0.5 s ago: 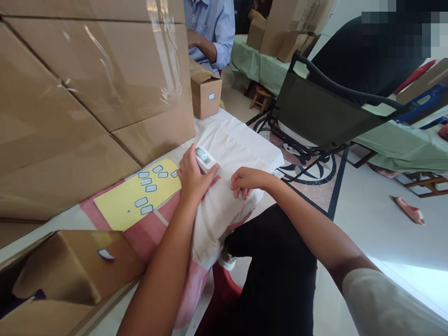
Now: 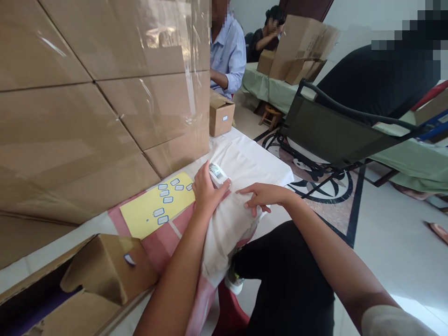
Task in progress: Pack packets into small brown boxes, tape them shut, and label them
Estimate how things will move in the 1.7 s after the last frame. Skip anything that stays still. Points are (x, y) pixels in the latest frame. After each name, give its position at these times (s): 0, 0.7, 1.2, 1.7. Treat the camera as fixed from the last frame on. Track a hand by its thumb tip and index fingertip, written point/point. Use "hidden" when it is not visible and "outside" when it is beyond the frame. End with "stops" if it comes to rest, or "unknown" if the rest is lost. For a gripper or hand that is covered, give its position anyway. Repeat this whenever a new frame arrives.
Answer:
right hand: (245, 207)/(236, 192) (233, 192)/(233, 194) (227, 189)/(240, 193) (228, 191)/(239, 195)

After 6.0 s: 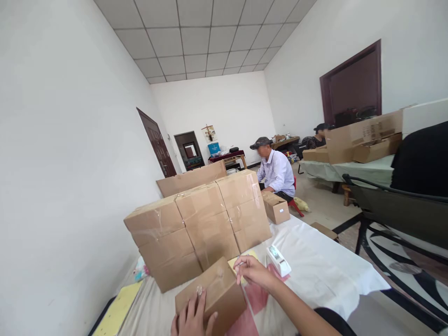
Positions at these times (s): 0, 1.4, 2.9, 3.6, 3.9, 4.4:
small brown cardboard box with label: (211, 301) (211, 304) (209, 311) stops
strip of clear tape: (234, 271) (225, 277) (219, 285) (208, 285) (207, 288) (205, 288)
left hand: (205, 311)/(203, 291) (220, 330)/(217, 297) (219, 317)/(218, 298) stops
right hand: (234, 269)/(236, 269) (220, 278)/(223, 259) (205, 278)/(212, 265) (203, 271)/(209, 275) (201, 273)/(204, 275) (200, 275)/(205, 276)

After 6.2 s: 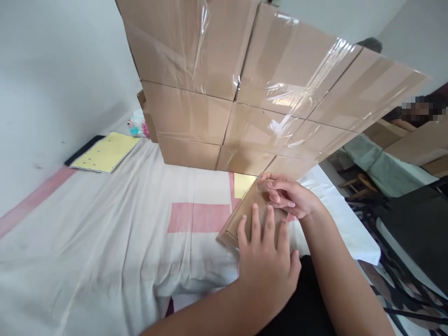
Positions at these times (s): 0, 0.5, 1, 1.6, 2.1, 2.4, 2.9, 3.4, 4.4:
small brown cardboard box with label: (252, 215) (280, 229) (306, 238) (307, 236) (307, 236) (306, 237) (298, 237) (303, 240) (300, 240)
strip of clear tape: (264, 191) (284, 202) (285, 216) (293, 218) (294, 212) (297, 208) (296, 208) (298, 200) (298, 192)
left hand: (290, 244)/(285, 220) (262, 209)/(257, 190) (276, 221)/(274, 211) (280, 214)/(278, 226) (280, 209)/(278, 223) (312, 205)/(302, 220) (321, 207)/(302, 219) (310, 204)/(296, 211) (310, 188)/(294, 196)
right hand: (267, 186)/(263, 182) (287, 197)/(276, 186) (304, 227)/(276, 206) (309, 226)/(292, 209) (307, 216)/(308, 214) (296, 216)/(301, 214) (289, 209)/(291, 205) (295, 210)/(294, 207) (290, 209)/(290, 201)

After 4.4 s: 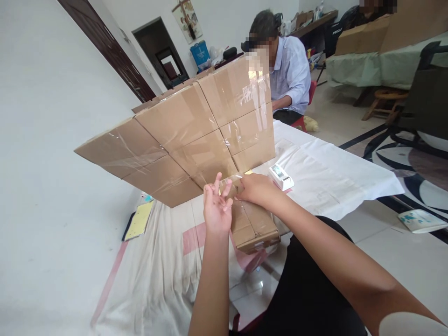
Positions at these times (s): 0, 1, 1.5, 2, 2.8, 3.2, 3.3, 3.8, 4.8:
strip of clear tape: (228, 184) (234, 183) (236, 184) (239, 188) (241, 192) (241, 193) (242, 193) (239, 196) (241, 198)
left hand: (212, 183)/(217, 191) (224, 183)/(224, 192) (227, 184)/(229, 194) (229, 193)/(229, 200) (235, 196)/(228, 207) (233, 197)/(225, 207) (234, 197)/(225, 207) (229, 198)/(228, 203) (231, 199)/(230, 203)
right hand: (237, 197)/(242, 189) (235, 169)/(245, 185) (249, 185)/(252, 186) (251, 190)/(255, 191) (254, 191)/(258, 192) (254, 195)/(257, 193) (255, 195)/(257, 193) (250, 193)/(258, 193) (249, 189)/(238, 177)

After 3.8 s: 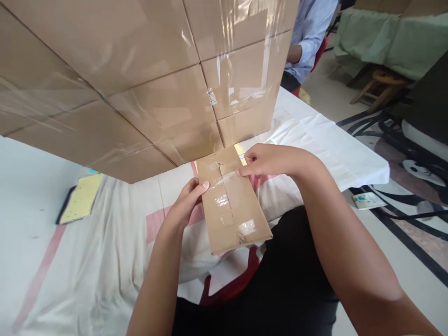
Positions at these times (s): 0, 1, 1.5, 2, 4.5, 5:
small brown cardboard box with label: (232, 200) (235, 201) (243, 200) (250, 201) (379, 177) (317, 116)
strip of clear tape: (224, 179) (227, 182) (229, 181) (236, 183) hidden hidden
left hand: (210, 181)/(208, 185) (212, 182)/(211, 185) (220, 180)/(216, 186) (226, 180)/(222, 185) (167, 288)/(202, 293) unknown
right hand: (241, 177)/(251, 177) (241, 172)/(225, 152) (227, 181)/(227, 158) (229, 190)/(231, 146) (417, 206)/outside (295, 133)/(344, 117)

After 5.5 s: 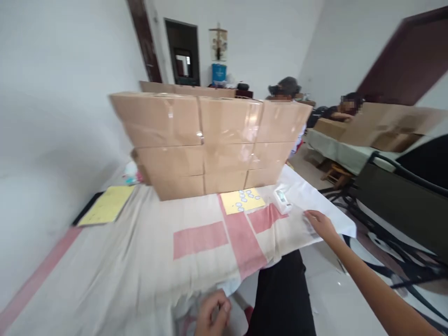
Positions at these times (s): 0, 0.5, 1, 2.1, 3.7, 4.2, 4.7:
small brown cardboard box with notched flaps: (140, 166) (140, 166) (153, 154) (149, 156) (107, 157) (160, 190) (229, 235)
pink and white soft packet: (132, 174) (132, 174) (133, 163) (127, 169) (97, 177) (117, 180) (94, 204)
left hand: (223, 304)/(221, 323) (80, 202)/(77, 198) (140, 173)/(132, 168) (137, 175)/(132, 176) (112, 177)/(104, 177) (107, 188)/(114, 196) (65, 186)/(63, 198)
right hand: (305, 212)/(304, 214) (145, 212)/(140, 207) (136, 177)/(137, 159) (133, 170)/(136, 166) (109, 168)/(103, 174) unknown

